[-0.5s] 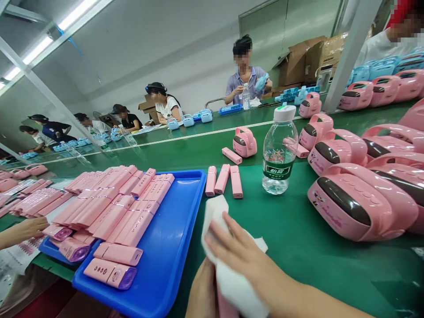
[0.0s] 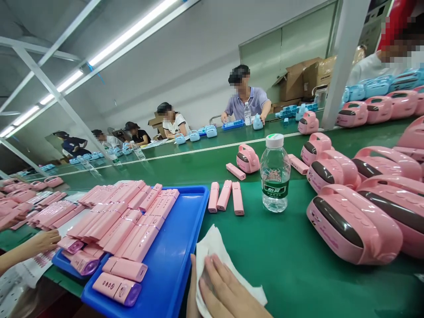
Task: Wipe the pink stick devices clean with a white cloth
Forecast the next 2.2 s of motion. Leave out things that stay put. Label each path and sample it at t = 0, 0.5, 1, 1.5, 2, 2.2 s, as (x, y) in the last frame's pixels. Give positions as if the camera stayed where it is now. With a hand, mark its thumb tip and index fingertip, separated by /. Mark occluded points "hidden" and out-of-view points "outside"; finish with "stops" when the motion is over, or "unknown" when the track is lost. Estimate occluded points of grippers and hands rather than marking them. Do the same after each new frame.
white cloth: (219, 265) (250, 241) (249, 243) (255, 240) (226, 261) (214, 269)
pink stick device: (146, 238) (146, 238) (152, 228) (169, 244) (227, 285) (222, 242)
right hand: (216, 300)/(204, 268) (250, 241)/(239, 230) (246, 235)/(241, 229) (257, 217)/(253, 218) unknown

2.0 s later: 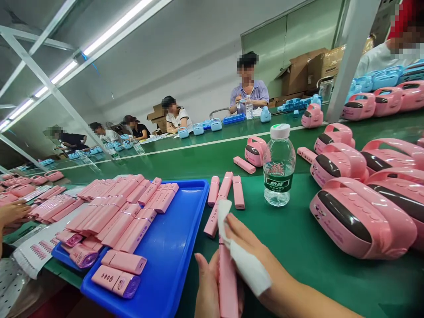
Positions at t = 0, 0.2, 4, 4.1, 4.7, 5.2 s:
white cloth: (226, 254) (214, 263) (255, 223) (254, 225) (248, 232) (248, 234)
pink stick device: (227, 278) (221, 236) (236, 245) (232, 228) (231, 235) (231, 235)
pink stick device: (124, 261) (124, 261) (124, 261) (124, 261) (114, 259) (118, 261)
left hand: (200, 251)/(233, 249) (186, 261)/(216, 244) (236, 254)/(219, 228) (228, 243)/(226, 215) (143, 261)/(139, 243) (130, 282)/(141, 255)

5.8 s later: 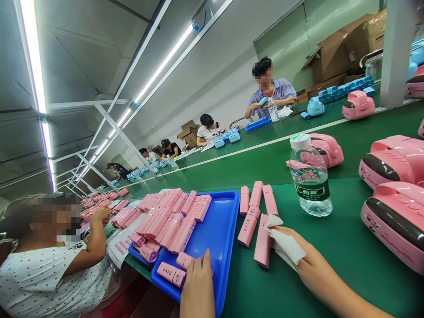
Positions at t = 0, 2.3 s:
white cloth: (284, 242) (317, 271)
pink stick device: (186, 261) (267, 265)
left hand: (193, 277)/(206, 250) (267, 271)/(259, 248)
right hand: (278, 242)/(266, 231) (299, 242)/(289, 234)

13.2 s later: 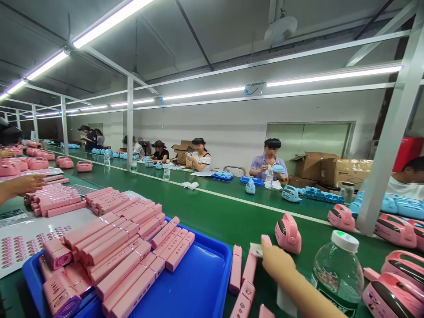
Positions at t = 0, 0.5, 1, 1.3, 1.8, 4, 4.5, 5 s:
white cloth: (282, 287) (268, 311) outside outside outside outside outside outside
pink stick device: (266, 242) (293, 251) stops
right hand: (265, 254)/(264, 245) (273, 300)/(256, 290) outside outside outside outside outside outside

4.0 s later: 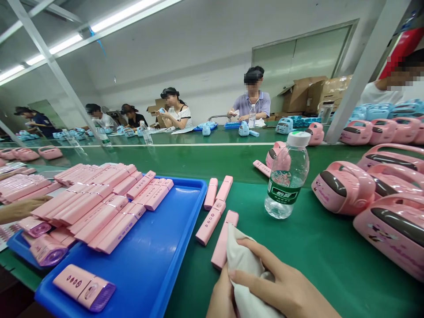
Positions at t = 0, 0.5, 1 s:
white cloth: (248, 278) (292, 261) (288, 272)
left hand: (242, 263)/(247, 256) (254, 298)/(246, 250) (239, 272)/(256, 255)
right hand: (249, 310)/(227, 276) (281, 240)/(270, 234) (266, 256)/(254, 246)

